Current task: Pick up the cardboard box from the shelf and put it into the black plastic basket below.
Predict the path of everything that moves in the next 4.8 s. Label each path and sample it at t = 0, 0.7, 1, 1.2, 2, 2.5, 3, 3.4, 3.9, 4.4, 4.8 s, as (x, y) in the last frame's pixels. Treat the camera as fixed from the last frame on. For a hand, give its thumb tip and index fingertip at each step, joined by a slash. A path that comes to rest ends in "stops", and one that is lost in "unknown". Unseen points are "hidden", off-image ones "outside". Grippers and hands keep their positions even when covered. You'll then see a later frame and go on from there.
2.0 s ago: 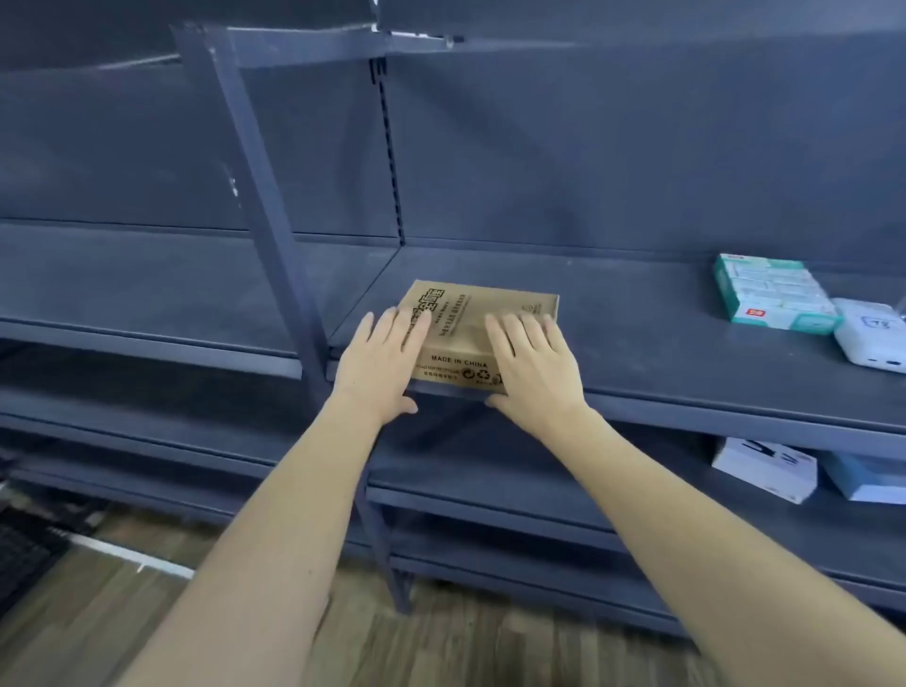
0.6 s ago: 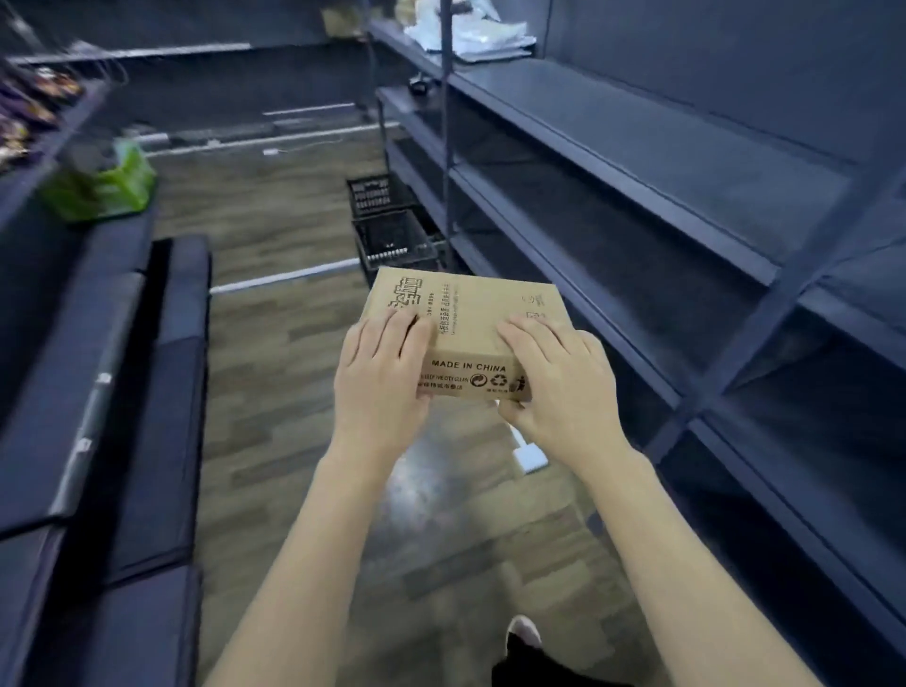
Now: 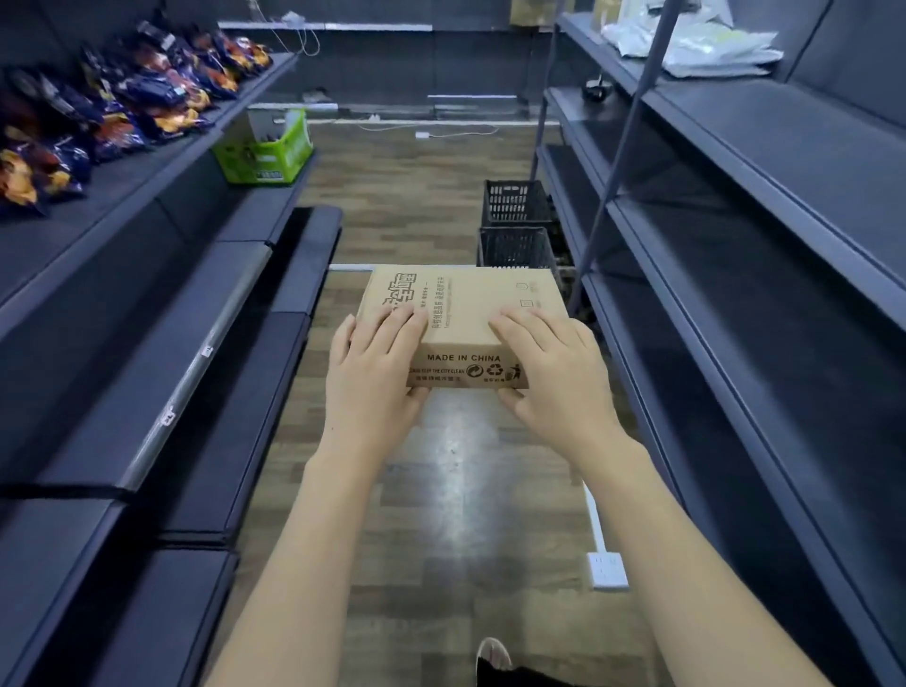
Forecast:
flat brown cardboard box with shipping label: (460, 320) (415, 163) (418, 132) (429, 118) (400, 50) (423, 44) (456, 25) (499, 17) (535, 3) outside outside
left hand: (417, 388)/(414, 311) (388, 209)/(387, 159) (396, 167)/(395, 125) (407, 150)/(408, 112) (386, 75)/(386, 45) (408, 65)/(412, 40) (442, 43)/(446, 20) (481, 33)/(490, 12) (517, 19)/outside (532, 15)/outside (542, 4)/outside
right hand: (504, 386)/(499, 318) (443, 209)/(439, 160) (443, 171)/(438, 129) (448, 154)/(448, 116) (417, 76)/(416, 47) (435, 68)/(438, 44) (465, 46)/(469, 24) (499, 39)/(509, 19) (522, 26)/(542, 6) outside outside

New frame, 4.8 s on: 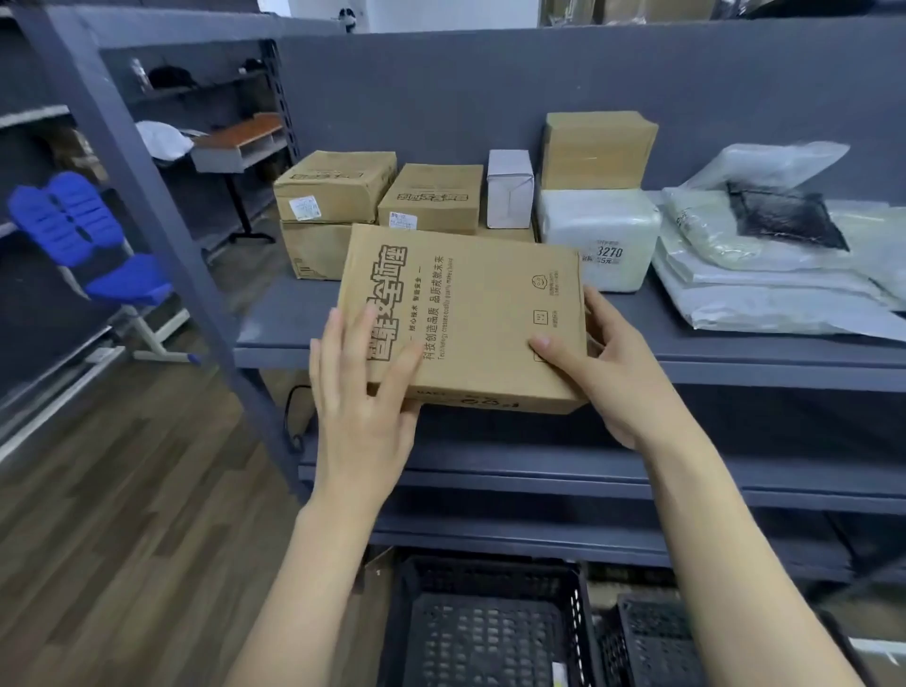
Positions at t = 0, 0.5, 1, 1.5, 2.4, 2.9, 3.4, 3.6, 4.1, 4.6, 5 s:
flat brown cardboard box with shipping label: (462, 317) (469, 306) (471, 330) (437, 304) (425, 317) (473, 366) (504, 302) (505, 287) (482, 298) (433, 459) (435, 614)
left hand: (400, 397)/(410, 336) (418, 360)/(391, 261) (408, 359)/(415, 280) (358, 347)/(383, 291) (362, 371)/(381, 303) (373, 370)/(408, 306) (437, 362)/(423, 271) (488, 435)/(423, 281) (448, 433)/(412, 301) (418, 581)/(389, 466) outside/(403, 610)
right hand: (526, 342)/(544, 292) (529, 366)/(553, 298) (525, 381)/(536, 303) (497, 427)/(547, 270) (517, 379)/(521, 332) (542, 358)/(554, 301) (561, 344)/(589, 284) (560, 348)/(596, 283) (497, 388)/(565, 311) (448, 545)/(505, 462) outside/(499, 598)

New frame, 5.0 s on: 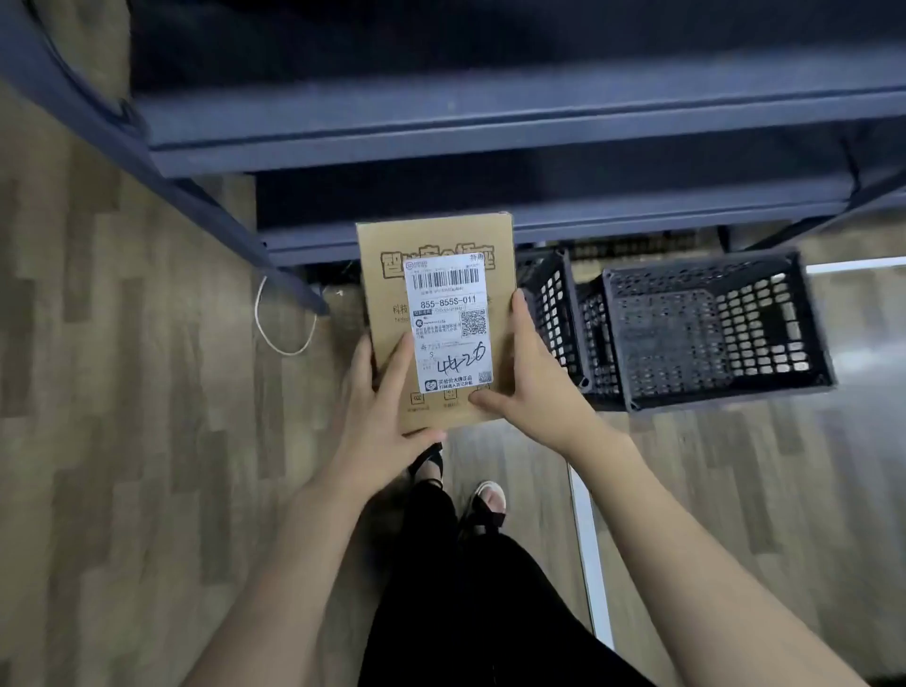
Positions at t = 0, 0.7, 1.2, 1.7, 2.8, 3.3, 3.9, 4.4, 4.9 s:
flat brown cardboard box with shipping label: (440, 320) (438, 340) (420, 337) stops
left hand: (447, 431)/(396, 324) (432, 388)/(419, 330) (419, 376)/(403, 331) (407, 362)/(405, 329) (409, 369)/(405, 346) (406, 366)/(405, 340) (402, 359)/(401, 347) (407, 366)/(407, 343) (419, 377)/(410, 355)
right hand: (471, 393)/(524, 286) (457, 387)/(460, 325) (436, 369)/(436, 324) (438, 362)/(436, 326) (435, 367)/(422, 334) (433, 369)/(423, 333) (438, 360)/(426, 331) (441, 360)/(426, 332) (445, 363)/(428, 343)

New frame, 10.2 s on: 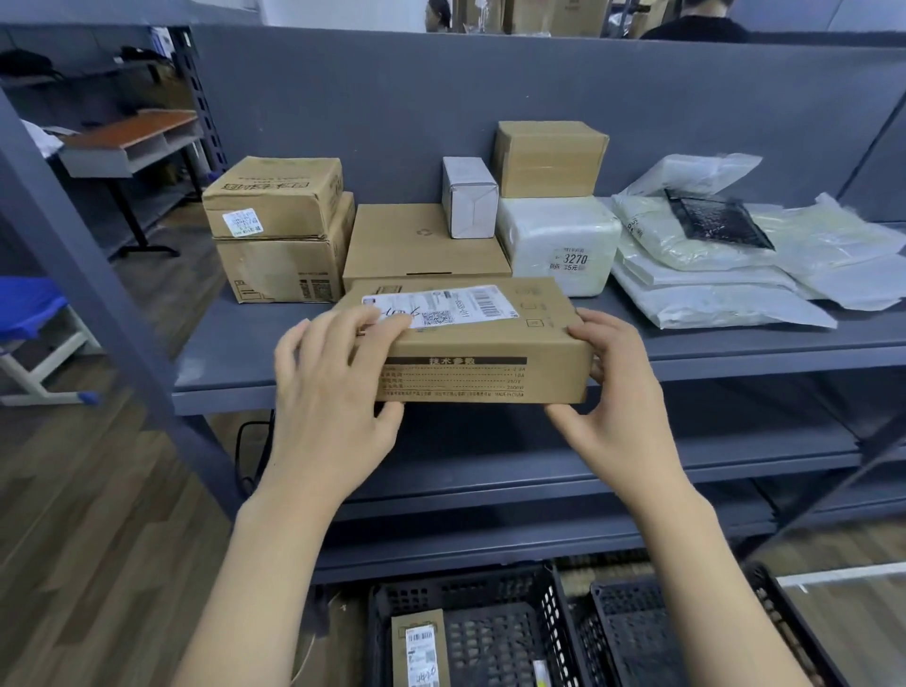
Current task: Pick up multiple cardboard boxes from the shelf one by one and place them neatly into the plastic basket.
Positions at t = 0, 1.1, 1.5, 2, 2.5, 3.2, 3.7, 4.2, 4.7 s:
flat brown cardboard box with shipping label and small end sticker: (460, 339) (470, 332) (476, 372) (479, 374) (477, 286) (477, 348) (481, 539) (482, 660) (475, 653)
left hand: (384, 403)/(396, 322) (433, 415)/(425, 321) (427, 462)/(441, 322) (430, 478)/(439, 345) (435, 417)/(410, 308) (427, 478)/(433, 389) (455, 663)/(455, 582) outside outside/(460, 668)
right hand: (542, 393)/(562, 323) (545, 399)/(546, 328) (576, 400)/(568, 340) (558, 376)/(560, 316) (492, 445)/(559, 306) (510, 479)/(559, 375) (515, 646)/(539, 545) outside/(525, 657) outside/(504, 643)

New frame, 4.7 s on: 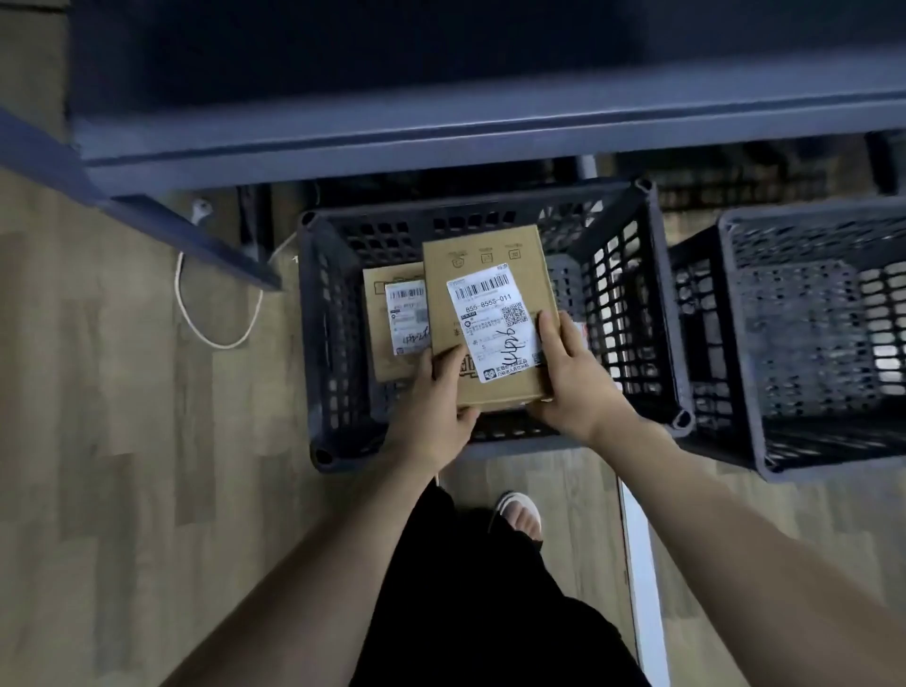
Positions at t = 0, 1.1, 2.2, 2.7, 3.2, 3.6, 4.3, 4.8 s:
left hand: (476, 401)/(462, 337) (451, 366)/(455, 336) (461, 358)/(470, 326) (466, 373)/(470, 318) (462, 355)/(469, 324) (457, 362)/(468, 336) (461, 330)/(468, 283) unknown
right hand: (525, 404)/(547, 302) (507, 361)/(504, 314) (533, 358)/(494, 321) (498, 357)/(488, 320) (511, 365)/(497, 330) (512, 366)/(501, 332) (501, 349)/(493, 291) (647, 54)/outside

